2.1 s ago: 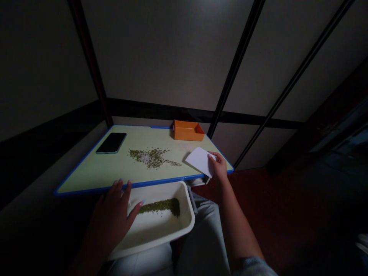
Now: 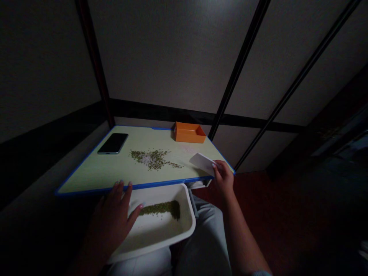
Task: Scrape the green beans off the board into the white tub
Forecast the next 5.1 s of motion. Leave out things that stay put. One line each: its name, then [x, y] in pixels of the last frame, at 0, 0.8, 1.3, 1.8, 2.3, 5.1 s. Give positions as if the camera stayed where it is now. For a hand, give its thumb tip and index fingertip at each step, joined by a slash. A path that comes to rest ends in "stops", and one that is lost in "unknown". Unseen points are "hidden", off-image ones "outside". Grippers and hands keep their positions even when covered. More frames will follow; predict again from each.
white paper card: [203, 163] [192, 171] [186, 161] [194, 150] [215, 149] [224, 150]
right hand: [213, 165]/[211, 164] [203, 179]/[195, 174] [197, 165]/[191, 163] [201, 154]/[198, 155] [222, 151]/[222, 151] [237, 153]/[226, 164]

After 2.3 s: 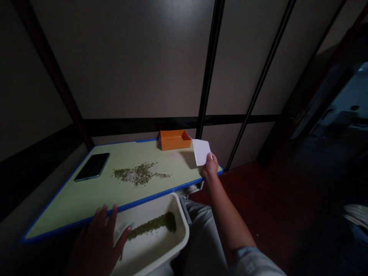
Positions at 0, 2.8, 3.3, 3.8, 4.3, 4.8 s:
white paper card: [201, 152] [209, 151] [209, 152] [206, 150] [206, 149] [203, 154]
right hand: [208, 152]/[209, 152] [222, 151]/[214, 164] [221, 151]/[214, 163] [218, 151]/[208, 153] [218, 152]/[207, 152] [200, 154]/[203, 154]

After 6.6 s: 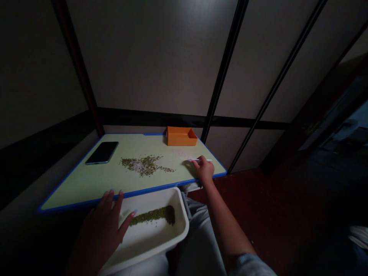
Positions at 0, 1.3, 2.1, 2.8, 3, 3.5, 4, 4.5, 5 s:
white paper card: [199, 160] [203, 152] [187, 155] [185, 158] [183, 159] [184, 160] [185, 161] [187, 159] [184, 161]
right hand: [192, 160]/[196, 162] [201, 156]/[204, 156] [188, 162]/[190, 156] [186, 165]/[188, 157] [185, 166]/[186, 159] [185, 168]/[187, 160] [185, 169]/[188, 162] [187, 167]/[191, 160] [184, 169]/[188, 162]

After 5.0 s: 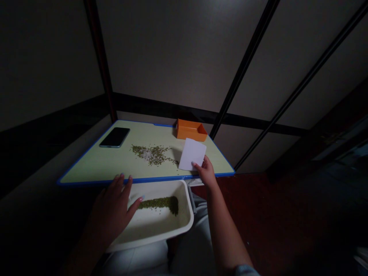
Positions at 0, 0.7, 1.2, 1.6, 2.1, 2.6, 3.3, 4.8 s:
white paper card: [193, 155] [189, 158] [184, 160] [183, 160] [182, 161] [182, 161] [193, 157] [197, 157]
right hand: [192, 163]/[196, 156] [188, 166]/[192, 159] [181, 170]/[187, 162] [181, 170]/[186, 162] [181, 171]/[185, 162] [180, 171]/[185, 163] [196, 163]/[196, 161] [201, 160]/[201, 160]

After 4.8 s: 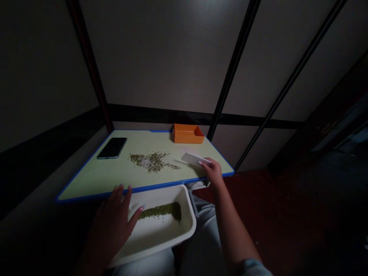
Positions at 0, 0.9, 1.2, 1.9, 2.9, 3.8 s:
right hand: [200, 163]/[200, 163] [201, 156]/[202, 152] [199, 157]/[200, 153] [198, 159]/[199, 154] stops

